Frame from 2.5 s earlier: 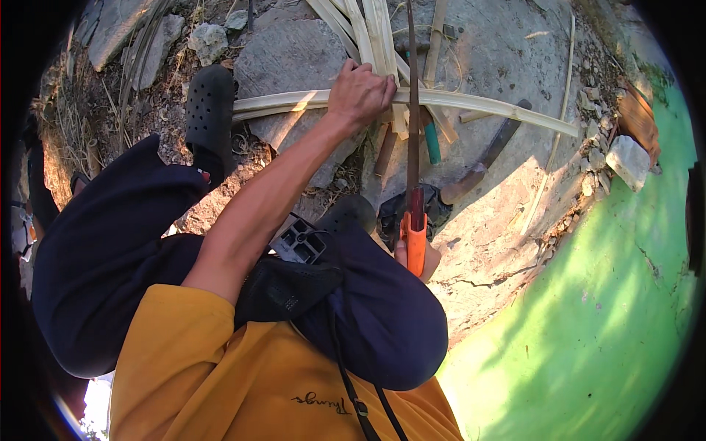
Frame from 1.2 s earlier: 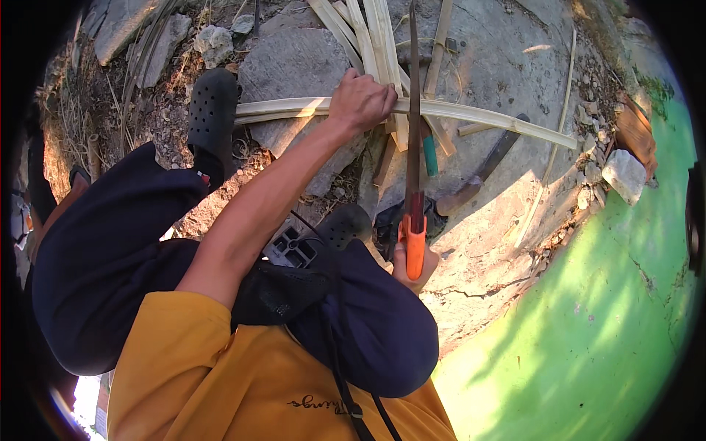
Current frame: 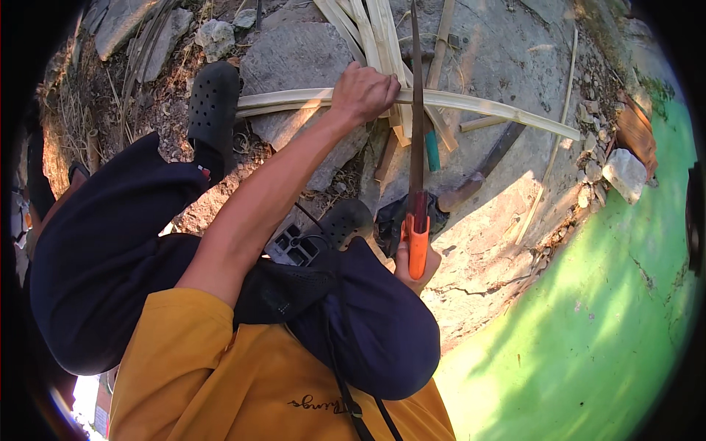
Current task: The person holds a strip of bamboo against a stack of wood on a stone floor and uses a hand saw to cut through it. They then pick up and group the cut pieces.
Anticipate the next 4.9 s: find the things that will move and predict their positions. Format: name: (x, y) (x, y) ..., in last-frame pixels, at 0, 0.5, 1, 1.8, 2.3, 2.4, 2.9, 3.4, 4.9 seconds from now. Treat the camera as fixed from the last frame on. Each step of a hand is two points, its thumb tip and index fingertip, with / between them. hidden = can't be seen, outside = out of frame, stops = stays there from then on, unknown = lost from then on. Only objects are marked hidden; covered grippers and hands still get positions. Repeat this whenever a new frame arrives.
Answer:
hand saw with orange handle: (417, 157) (416, 163) (422, 147) (418, 150) (420, 119) (415, 161) (416, 171) (417, 116) (417, 111)
right hand: (401, 237)/(405, 225) (398, 240)/(401, 233) (404, 228)/(410, 214) (399, 237)/(405, 224) (403, 221)/(408, 199) (401, 230)/(405, 212) (400, 239)/(402, 235) (402, 215)/(406, 198) (404, 210)/(407, 206)

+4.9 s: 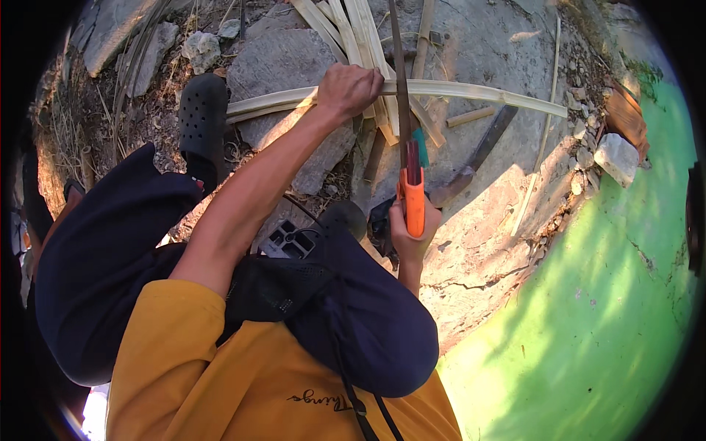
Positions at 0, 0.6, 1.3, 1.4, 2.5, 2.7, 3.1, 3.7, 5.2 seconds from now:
hand saw with orange handle: (404, 110) (407, 173) (405, 136) (403, 146) (403, 156) (408, 96) (455, 184) (465, 205) (403, 160)
left hand: (382, 68)/(362, 84) (383, 69)/(364, 85) (384, 70)/(365, 84) (382, 65)/(363, 80) (384, 64)/(365, 79) (385, 60)/(367, 74) (382, 60)/(367, 72) (391, 92)/(387, 67) (385, 73)/(369, 85)
right hand: (396, 208)/(399, 204) (393, 240)/(402, 217) (395, 216)/(400, 195) (394, 228)/(400, 205) (389, 230)/(396, 208) (395, 194)/(400, 172) (417, 282)/(428, 267) (412, 275)/(425, 262) (387, 246)/(393, 234)

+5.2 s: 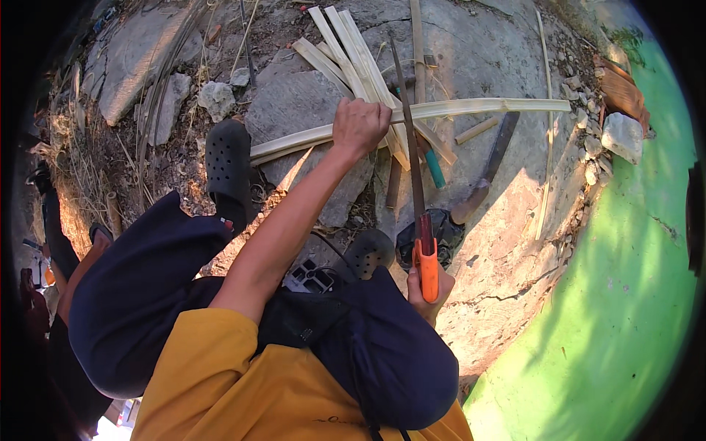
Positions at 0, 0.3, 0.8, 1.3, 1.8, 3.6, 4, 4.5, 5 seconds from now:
hand saw with orange handle: (417, 182) (421, 190) (413, 140) (418, 159) (417, 169) (414, 159) (415, 175) (414, 141) (419, 174)
long bamboo strip: (402, 112) (400, 116) (399, 114) (400, 114) (397, 112) (399, 112) (397, 108) stops
right hand: (414, 266)/(418, 254) (418, 267)/(420, 254) (416, 236)/(417, 228) (416, 239)/(419, 213) (420, 239)/(423, 229) (417, 239)/(419, 229) (413, 256)/(418, 233) (418, 224)/(421, 224) (420, 252)/(421, 239)

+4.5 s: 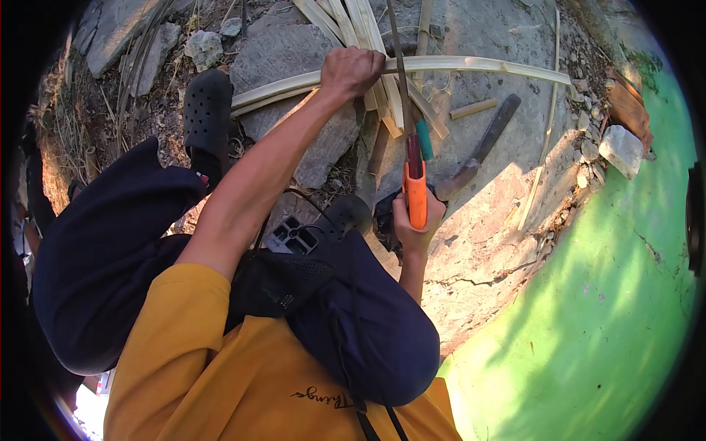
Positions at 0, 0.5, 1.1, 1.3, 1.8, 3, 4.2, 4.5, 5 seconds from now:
hand saw with orange handle: (406, 108) (407, 142) (407, 87) (409, 143) (411, 99) (402, 90) (403, 100) (406, 122) (402, 61)
left hand: (378, 57)/(367, 66) (378, 57)/(368, 66) (381, 55)/(368, 68) (380, 55)/(367, 68) (377, 49)/(365, 64) (375, 46)/(362, 60) stops
right hand: (400, 195)/(403, 194) (399, 224)/(401, 211) (406, 181)/(408, 154) (400, 217)/(403, 209) (414, 192)/(416, 171) (400, 182)/(403, 176) (398, 196)/(401, 191) (404, 211)/(408, 197) (405, 154)/(411, 158)

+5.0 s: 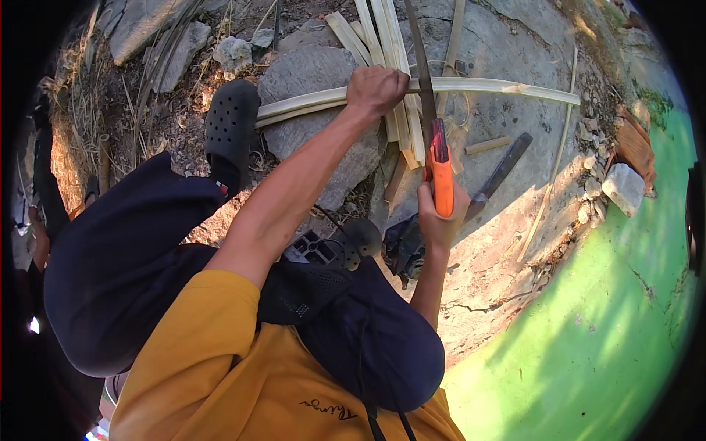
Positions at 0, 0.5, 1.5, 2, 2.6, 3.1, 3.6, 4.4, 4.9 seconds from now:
hand saw with orange handle: (427, 97) (421, 165) (421, 137) (424, 228) (484, 233) (471, 223) (485, 230) stops
long bamboo strip: (417, 85) (414, 87) (412, 86) (417, 72) (429, 59) (500, 73) (504, 186) (439, 196) (452, 257)
short bamboo strip: (321, 106) (320, 106) (319, 106) (316, 95) hidden hidden (259, 7) (285, 0) (255, 10)
left hand: (404, 72)/(388, 85) (398, 72)/(384, 86) (397, 74)/(385, 84) (392, 61)/(382, 72) (378, 74)/(380, 66) (420, 60)/(422, 53) (424, 129)/(466, 100) (327, 62)/(345, 34) (303, 87)/(310, 68)
right hand: (420, 186)/(425, 190) (405, 248)/(416, 222) (412, 224)/(415, 221) (418, 301)/(421, 296) (441, 264)/(450, 261) (414, 250)/(429, 246) (528, 302)/(582, 323) (505, 307)/(520, 299) (508, 376)/(521, 374)

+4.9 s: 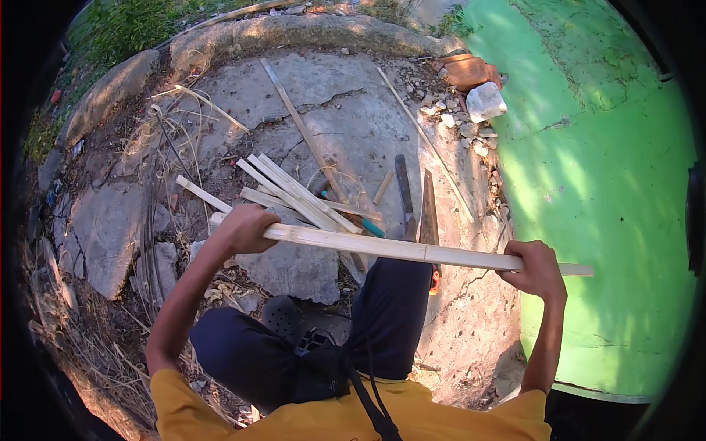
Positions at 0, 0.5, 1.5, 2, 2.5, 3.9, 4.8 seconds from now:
long bamboo strip: (403, 250) (386, 243) (432, 137) (391, 140) (387, 222) (370, 223) (365, 232)
left hand: (274, 240)/(269, 228) (265, 212)/(268, 205) (277, 179)/(280, 176) (283, 183)/(287, 175) (256, 200)/(248, 186) (290, 186)/(272, 207) (275, 201)/(264, 218)
right hand: (506, 268)/(512, 258) (508, 275)/(514, 275) (558, 241)/(559, 244) (549, 226)/(564, 206) (524, 251)/(535, 250) (532, 239)/(537, 229) (483, 245)/(490, 247)

